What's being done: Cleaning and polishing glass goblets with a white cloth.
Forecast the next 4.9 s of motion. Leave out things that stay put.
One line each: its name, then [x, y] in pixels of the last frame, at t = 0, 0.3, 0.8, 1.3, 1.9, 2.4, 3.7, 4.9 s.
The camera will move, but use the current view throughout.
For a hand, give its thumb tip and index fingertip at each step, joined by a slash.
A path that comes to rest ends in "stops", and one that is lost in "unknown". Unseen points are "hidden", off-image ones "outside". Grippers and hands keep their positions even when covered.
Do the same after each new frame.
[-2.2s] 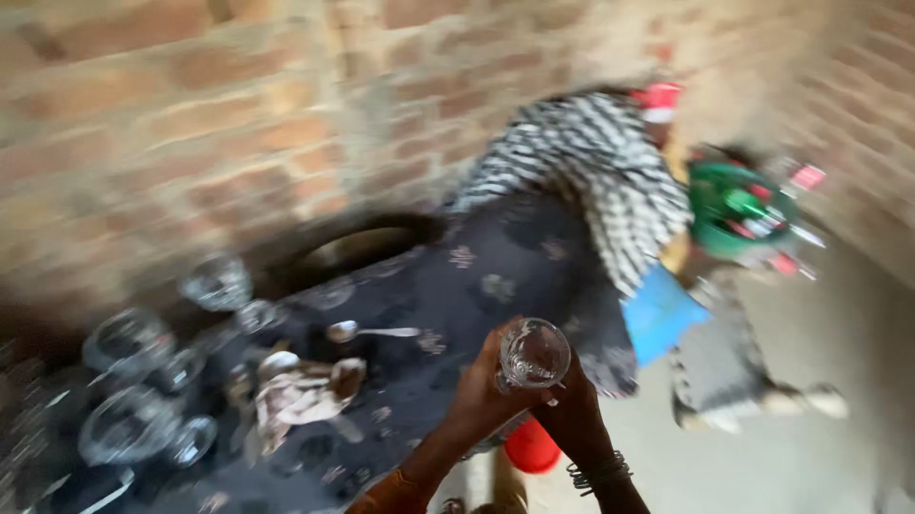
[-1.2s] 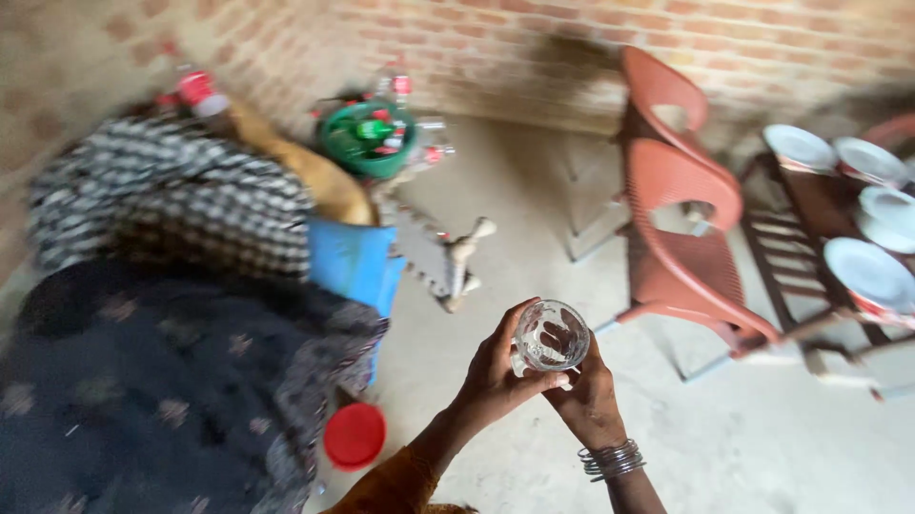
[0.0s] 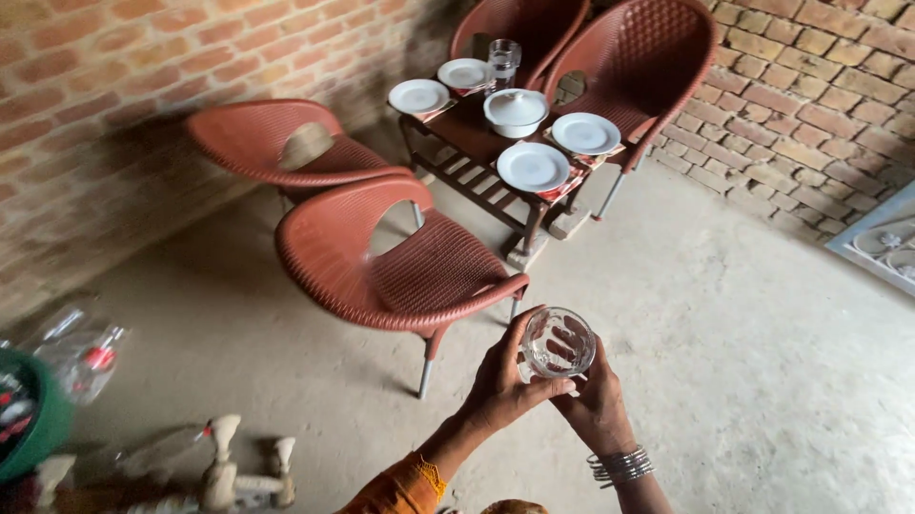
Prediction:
clear glass goblet: [556, 344] [586, 291] [641, 208] [636, 160] [600, 99] [579, 74] [474, 67] [450, 102]
left hand: [571, 387]/[542, 309] [601, 324]/[574, 260] [664, 227]/[628, 181] [657, 173]/[624, 138] [616, 102]/[592, 78] [596, 75]/[569, 56] [483, 71]/[464, 55] [443, 101]/[440, 99]
right hand: [539, 382]/[566, 328] [570, 327]/[594, 279] [627, 244]/[644, 203] [625, 191]/[638, 156] [590, 130]/[602, 98] [574, 103]/[581, 72] [478, 85]/[480, 66] [448, 108]/[448, 105]

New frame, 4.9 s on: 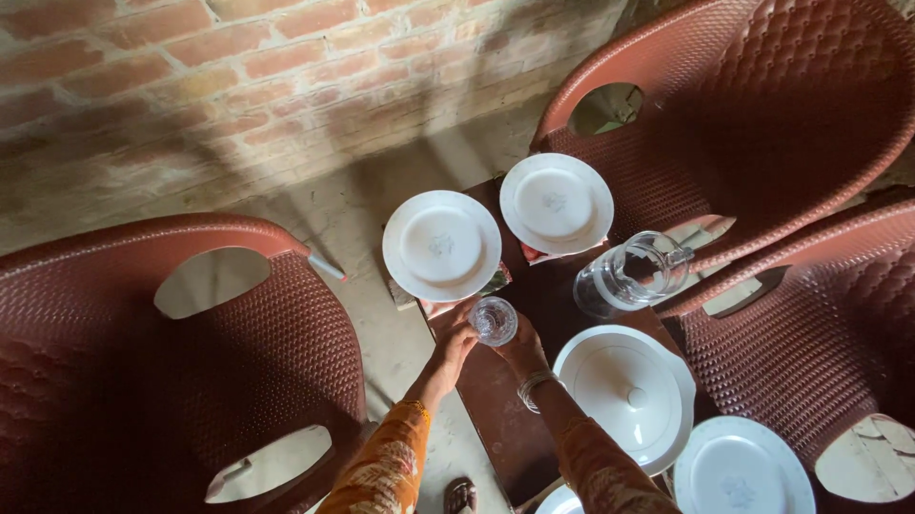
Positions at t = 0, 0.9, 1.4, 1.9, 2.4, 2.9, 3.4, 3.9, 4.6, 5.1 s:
clear glass goblet: [493, 321] [547, 297] [553, 299] [493, 325] [478, 328] stops
left hand: [474, 331]/[477, 299] [529, 291]/[532, 275] [535, 299]/[536, 278] [471, 333]/[473, 308] [456, 341]/[456, 315] [460, 342]/[456, 314] [458, 339]/[455, 317] [460, 338]/[461, 313] [453, 357]/[446, 329] [489, 418]/[489, 382]
right hand: [484, 336]/[491, 313] [534, 309]/[546, 296] [546, 313]/[553, 297] [488, 341]/[496, 314] [476, 344]/[478, 317] [476, 346]/[479, 318] [477, 343]/[478, 321] [479, 339]/[480, 320] [499, 363]/[501, 330] [516, 415]/[519, 375]

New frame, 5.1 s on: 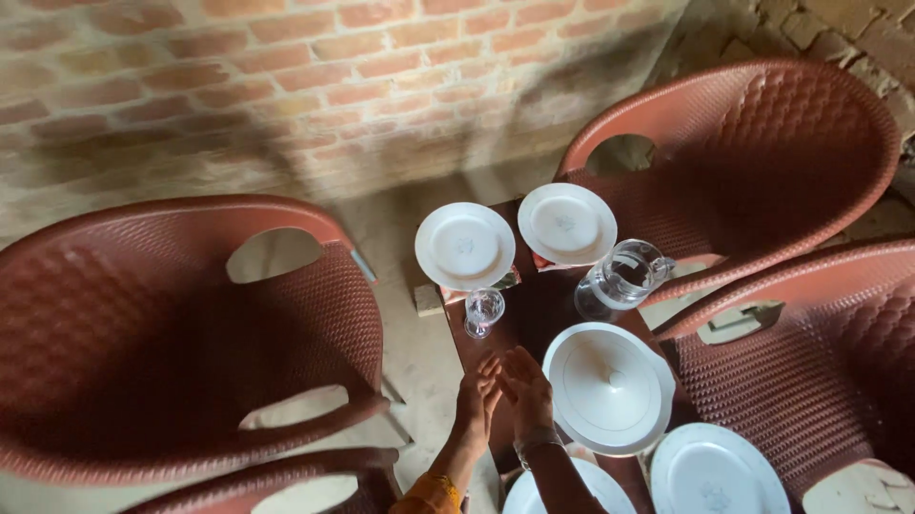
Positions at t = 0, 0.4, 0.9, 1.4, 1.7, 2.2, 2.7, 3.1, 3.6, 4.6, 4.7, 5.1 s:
left hand: [486, 376]/[490, 353] [535, 438]/[542, 406] outside outside outside unknown
right hand: [510, 380]/[517, 350] [594, 439]/[578, 404] outside outside outside unknown

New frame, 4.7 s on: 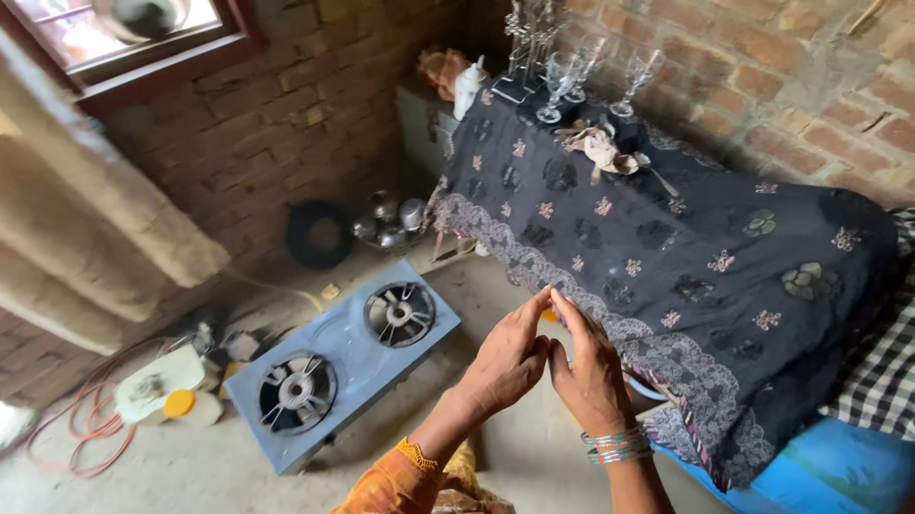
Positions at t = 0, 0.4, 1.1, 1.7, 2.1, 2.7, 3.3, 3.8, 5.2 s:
clear glass goblet: [559, 80] [559, 80] [559, 80] [559, 80] [559, 80] [558, 78] [549, 82] [618, 106] [602, 111]
white cloth: [600, 150] [600, 150] [600, 150] [597, 136] [600, 128] [604, 100] [610, 82] [629, 72] [618, 101]
left hand: [544, 344]/[550, 289] [573, 242]/[581, 198] [593, 159]/[598, 127] [597, 146]/[601, 122] [591, 137]/[581, 112] [588, 85]/[586, 63] [573, 69]/[570, 70] [626, 62]/[625, 70] [618, 63]/[614, 66]
right hand: [559, 341]/[559, 289] [590, 243]/[593, 199] [611, 152]/[607, 123] [587, 170]/[587, 155] [608, 111]/[600, 111] [612, 96]/[611, 96] [624, 83]/[622, 73] [608, 106]/[619, 73] [635, 92]/[633, 89]

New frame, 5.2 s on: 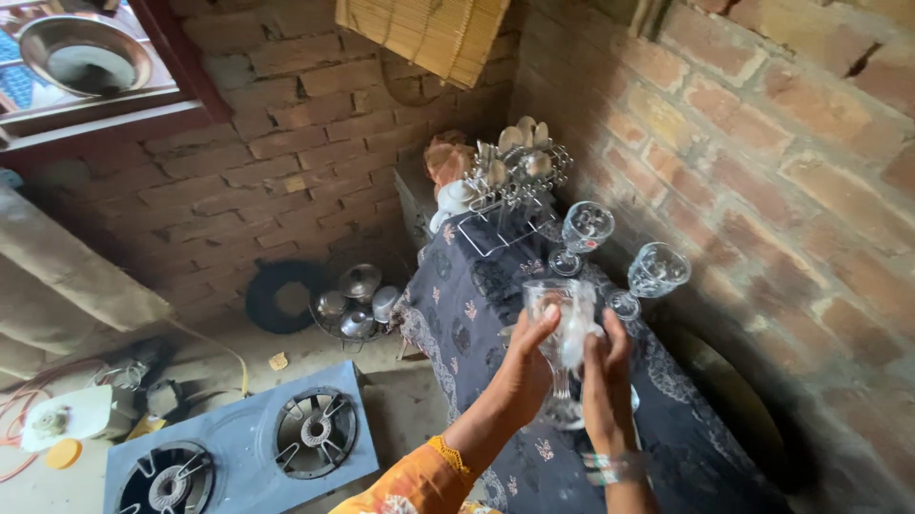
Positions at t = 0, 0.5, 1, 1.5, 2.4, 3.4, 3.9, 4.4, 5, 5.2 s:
clear glass goblet: [558, 326] [577, 324] [551, 329] [549, 339] [543, 317] [558, 287] [569, 298] [535, 294] [506, 315] [502, 310]
white cloth: [576, 328] [520, 269] [543, 335] [543, 343] [531, 315] [544, 316] [559, 333] [566, 352] stops
left hand: [548, 311]/[562, 295] [510, 282]/[502, 241] [559, 317]/[546, 334] [538, 383]/[568, 334] [543, 281]/[518, 307] [523, 302]/[541, 285] [548, 328]/[561, 288] [536, 292]/[560, 292] [518, 299]/[541, 308] [511, 293]/[531, 304]
right hand: [595, 336]/[609, 314] [552, 365]/[558, 339] [545, 364]/[563, 340] [549, 373]/[570, 343] [534, 361]/[542, 317] [541, 323]/[563, 288] [555, 346]/[567, 308] [600, 348]/[578, 312] [569, 382]/[580, 342] [555, 381]/[570, 352]

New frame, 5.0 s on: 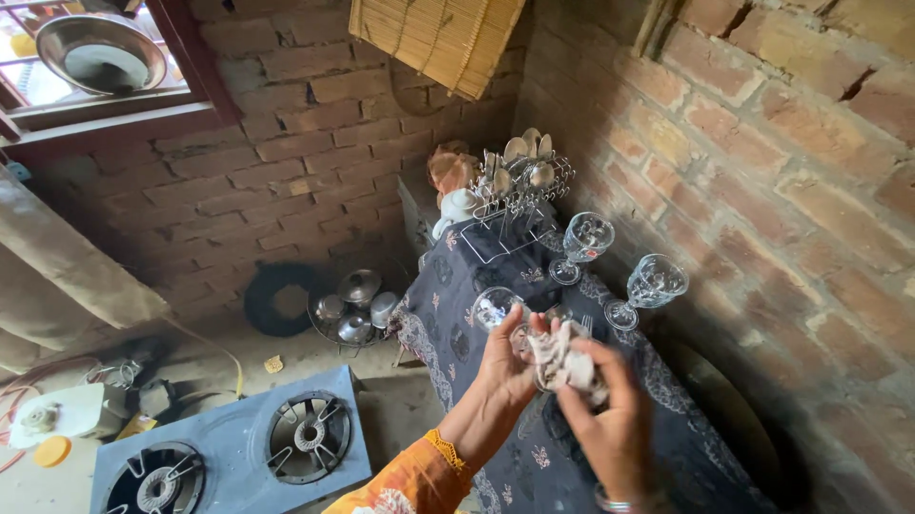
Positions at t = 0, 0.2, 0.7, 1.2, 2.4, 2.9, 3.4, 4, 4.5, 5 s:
clear glass goblet: [503, 320] [499, 315] [495, 302] [524, 303] [564, 327] [562, 366] [578, 389] [571, 366] [573, 356] [565, 350]
white cloth: [566, 363] [561, 362] [552, 364] [567, 354] hidden [627, 352] [580, 383] [580, 362] [587, 335] [561, 350]
left hand: [516, 304]/[538, 314] [508, 298]/[527, 310] [504, 289]/[521, 314] [534, 313]/[566, 314] [583, 363]/[552, 298] [566, 409]/[561, 327] [579, 442]/[588, 353] [580, 406]/[569, 334] [585, 391]/[573, 329] [587, 394]/[565, 366]
right hand: [563, 385]/[576, 346] [550, 384]/[565, 356] [553, 379]/[557, 359] [549, 376]/[549, 351] [550, 403]/[553, 381] [629, 360]/[653, 347] [582, 398]/[579, 377] [614, 357]/[601, 332] [552, 394]/[599, 336] [545, 386]/[592, 318]

